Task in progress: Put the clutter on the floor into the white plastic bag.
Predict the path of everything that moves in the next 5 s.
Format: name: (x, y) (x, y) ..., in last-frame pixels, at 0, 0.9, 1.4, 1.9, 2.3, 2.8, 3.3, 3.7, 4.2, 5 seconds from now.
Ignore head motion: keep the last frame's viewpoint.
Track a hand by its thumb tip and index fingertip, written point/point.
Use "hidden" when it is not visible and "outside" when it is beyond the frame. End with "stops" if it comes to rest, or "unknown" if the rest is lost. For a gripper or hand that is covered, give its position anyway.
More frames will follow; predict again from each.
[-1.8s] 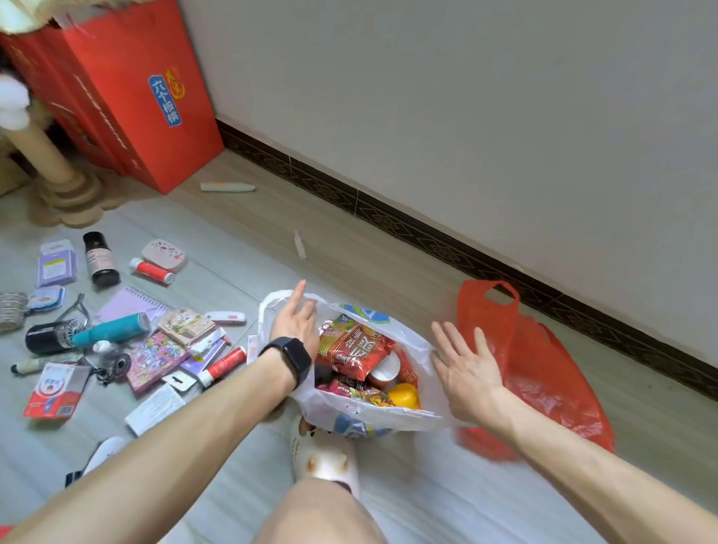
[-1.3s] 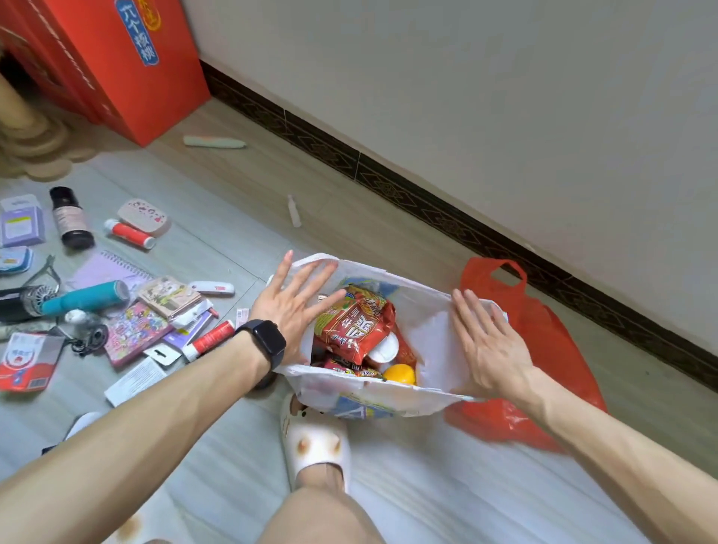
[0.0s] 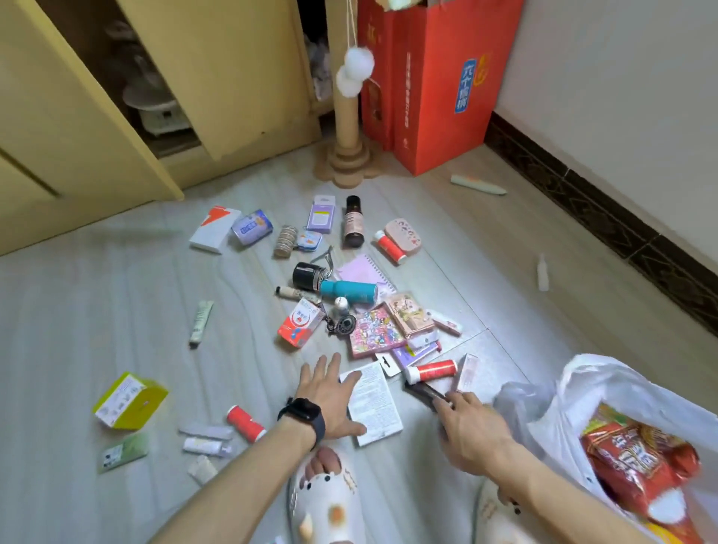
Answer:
white plastic bag: (617, 454) (617, 454) (617, 454) (617, 483) (625, 490) (625, 483) (649, 491) (621, 490) (632, 493) (611, 465)
white box with printed text: (374, 403) (410, 358) outside outside outside outside stops
black squeeze tube: (426, 394) (573, 406) hidden hidden hidden outside stops
left hand: (363, 426)/(357, 365) (418, 404)/(404, 307) outside (657, 520)/(656, 466) (613, 448)/(624, 401) (636, 436)/(671, 388) (660, 446)/(685, 406) (685, 476)/(669, 457) (512, 423)/(582, 379) (337, 367)/(348, 321)
right hand: (442, 425)/(437, 402) (595, 432)/(567, 433) outside outside outside outside outside outside outside (484, 413)/(481, 347)

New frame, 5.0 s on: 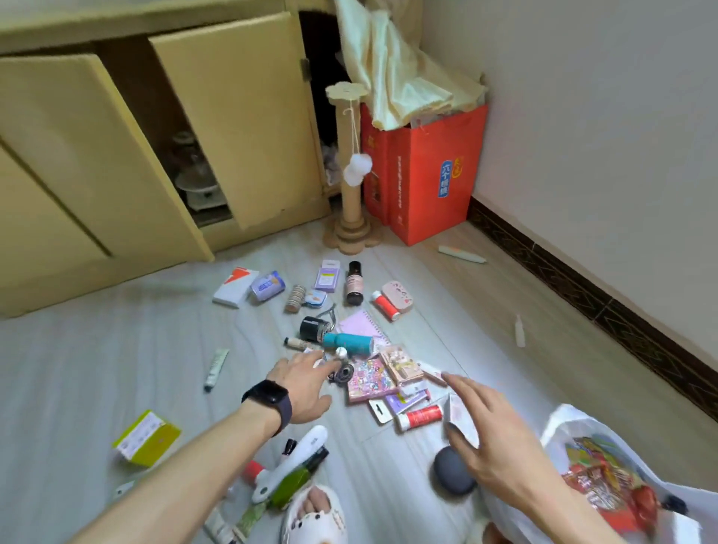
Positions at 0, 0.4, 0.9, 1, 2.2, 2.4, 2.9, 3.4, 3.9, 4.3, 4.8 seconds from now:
white plastic bag: (606, 482) (606, 482) (606, 482) (606, 482) (606, 482) (606, 482) (589, 519) (576, 503) (598, 506) (583, 534) (593, 520)
pink cartoon box: (370, 378) (370, 378) (373, 377) (379, 371) (706, 480) outside (655, 532) (596, 491) stops
red tube with white cap: (420, 418) (420, 418) (395, 415) (398, 422) outside outside stops
left hand: (330, 394)/(341, 357) (338, 415)/(341, 377) (354, 391)/(368, 365) (352, 379)/(356, 370) (686, 450)/(688, 429) (712, 449)/(710, 440) (534, 429)/(522, 428) (594, 418)/(593, 425) (591, 396)/(592, 390) (621, 506)/(655, 496) (502, 449)/(558, 426)
right hand: (445, 428)/(442, 373) (413, 426)/(403, 405) (399, 422)/(390, 399) (393, 408)/(390, 389) (680, 517)/(665, 505) outside outside outside outside outside outside

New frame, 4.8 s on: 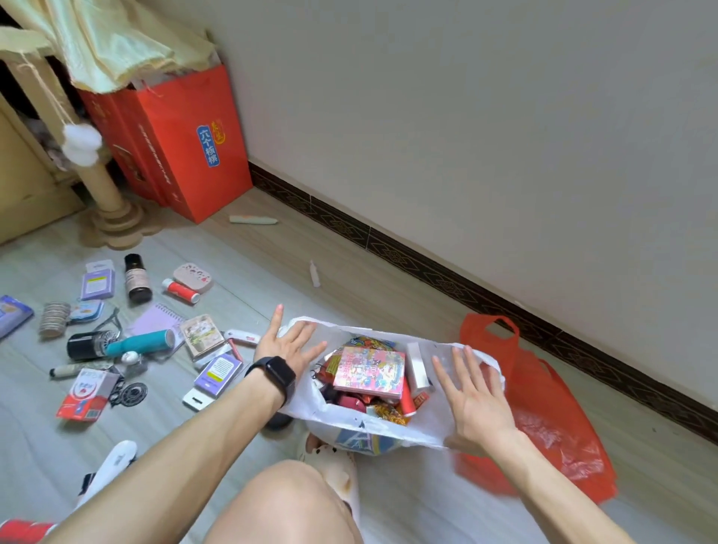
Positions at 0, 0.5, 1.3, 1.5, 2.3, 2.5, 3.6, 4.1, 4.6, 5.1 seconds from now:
white plastic bag: (381, 390) (438, 383) (438, 383) (438, 383) (438, 383) (438, 383) (382, 393) (368, 389) (370, 382) (385, 389)
white oblong device: hidden (50, 497) (117, 445) (93, 400) (290, 312) (342, 335) hidden hidden hidden hidden
small pale pink box: (268, 363) (268, 363) (252, 367) (223, 363) (374, 364) hidden hidden hidden hidden hidden
left hand: (286, 372)/(325, 334) (145, 343)/(157, 313) (130, 454)/(119, 451) (118, 408)/(111, 404) (299, 331)/(303, 300) (339, 354)/(340, 330) (325, 303)/(336, 291) (337, 324)/(340, 327) (340, 316)/(342, 310) (329, 356)/(326, 348)
right hand: (447, 428)/(440, 352) (253, 392)/(235, 356) (246, 369)/(255, 357) (216, 361)/(219, 345) (358, 376)/(355, 367) (375, 339)/(360, 348) (465, 377)/(471, 346) (442, 374)/(452, 397) (413, 387)/(402, 414) (472, 375)/(488, 379)

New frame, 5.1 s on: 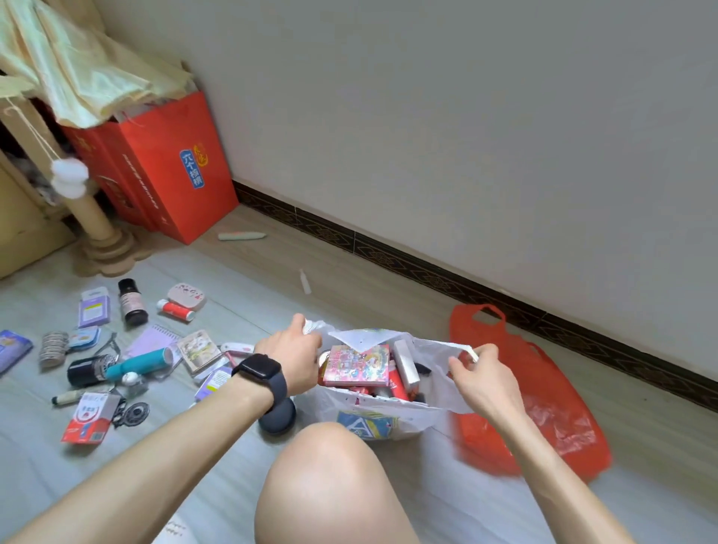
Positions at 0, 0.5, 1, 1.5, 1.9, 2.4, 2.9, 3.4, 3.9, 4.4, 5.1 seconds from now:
white plastic bag: (381, 385) (362, 382) (372, 375) (350, 371) (350, 371) (350, 371) (350, 371) (350, 371) (350, 371) (380, 378) (362, 371)
teal bottle: (139, 365) (139, 365) (139, 365) (139, 365) (139, 365) (139, 365) (138, 382) (203, 326) (408, 375) (397, 391) (369, 373)
red and white small box: (91, 418) (91, 418) (91, 418) (91, 418) (91, 418) (91, 418) (96, 443) (69, 378) (360, 314) (350, 329) (350, 329)
left hand: (319, 352)/(316, 345) (282, 364)/(309, 308) (286, 375)/(310, 310) (282, 314)/(294, 258) (79, 402)/(75, 349) (107, 444)/(80, 402) (98, 459)/(91, 419) (66, 395)/(51, 355) (352, 335)/(361, 288) (324, 359)/(337, 334) (285, 355)/(292, 341)
right hand: (456, 358)/(472, 360) (434, 385)/(430, 335) (440, 362)/(469, 336) (367, 341)/(366, 310) (198, 353)/(182, 321) (175, 383)/(155, 366) (158, 382)/(130, 374) (179, 338)/(182, 310) (393, 358)/(399, 356) (388, 380)/(400, 371) (375, 384)/(380, 362)

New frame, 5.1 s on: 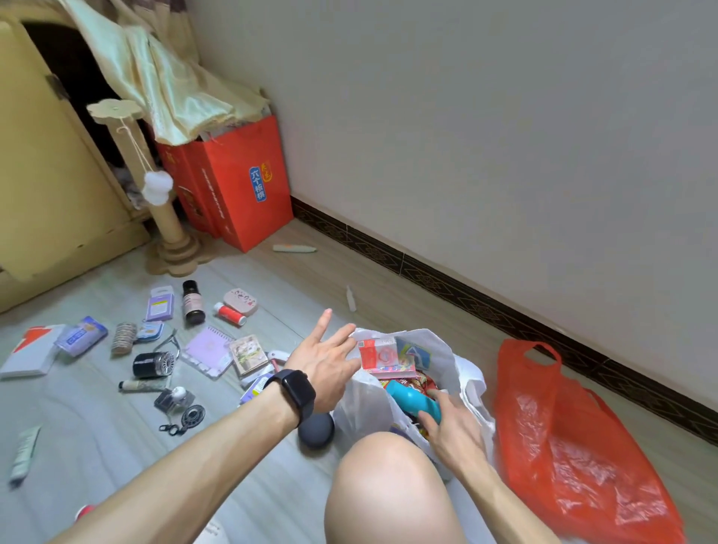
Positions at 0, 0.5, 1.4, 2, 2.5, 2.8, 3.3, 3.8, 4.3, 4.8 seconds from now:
white plastic bag: (409, 398) (409, 398) (409, 398) (409, 398) (409, 398) (424, 412) (417, 395) (413, 388) (412, 384) (416, 390)
purple box with hang tab: (256, 389) (256, 389) (257, 387) (298, 354) (459, 366) (442, 383) stops
round black case: (316, 430) (316, 430) (309, 426) (406, 383) (483, 397) (495, 400) (516, 342) (530, 374) (387, 399) (393, 390)
left hand: (339, 374)/(345, 361) (320, 369)/(334, 344) (262, 417)/(254, 388) (301, 371)/(292, 356) (461, 393)/(440, 372) (438, 375)/(421, 365) (404, 319)/(411, 303) (356, 338)/(355, 335) (352, 340)/(361, 351) (368, 341)/(372, 352)
right hand: (422, 414)/(427, 392) (412, 395)/(404, 371) (304, 445)/(294, 417) (408, 364)/(389, 374) (485, 379)/(475, 389) (495, 384)/(487, 382) (520, 327)/(493, 330) (506, 371)/(516, 350) (393, 411)/(382, 390) (486, 359)/(491, 358)

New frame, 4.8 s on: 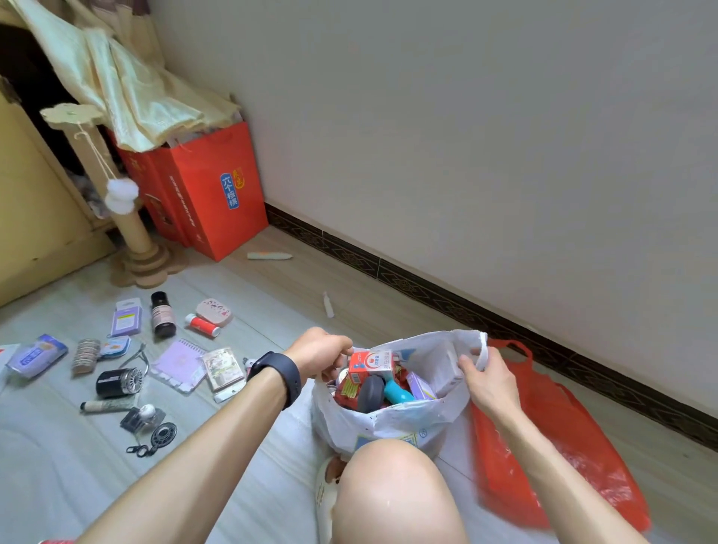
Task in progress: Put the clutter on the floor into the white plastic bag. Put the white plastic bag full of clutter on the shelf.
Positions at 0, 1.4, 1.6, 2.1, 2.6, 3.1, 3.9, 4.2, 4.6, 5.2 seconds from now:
white plastic bag: (395, 393) (236, 411) (222, 388) outside hidden hidden hidden hidden hidden hidden
left hand: (345, 346)/(350, 356) (197, 320)/(209, 324) (176, 313)/(191, 317) outside unknown
right hand: (461, 359)/(467, 357) (215, 313)/(203, 322) (213, 299)/(198, 309) outside unknown

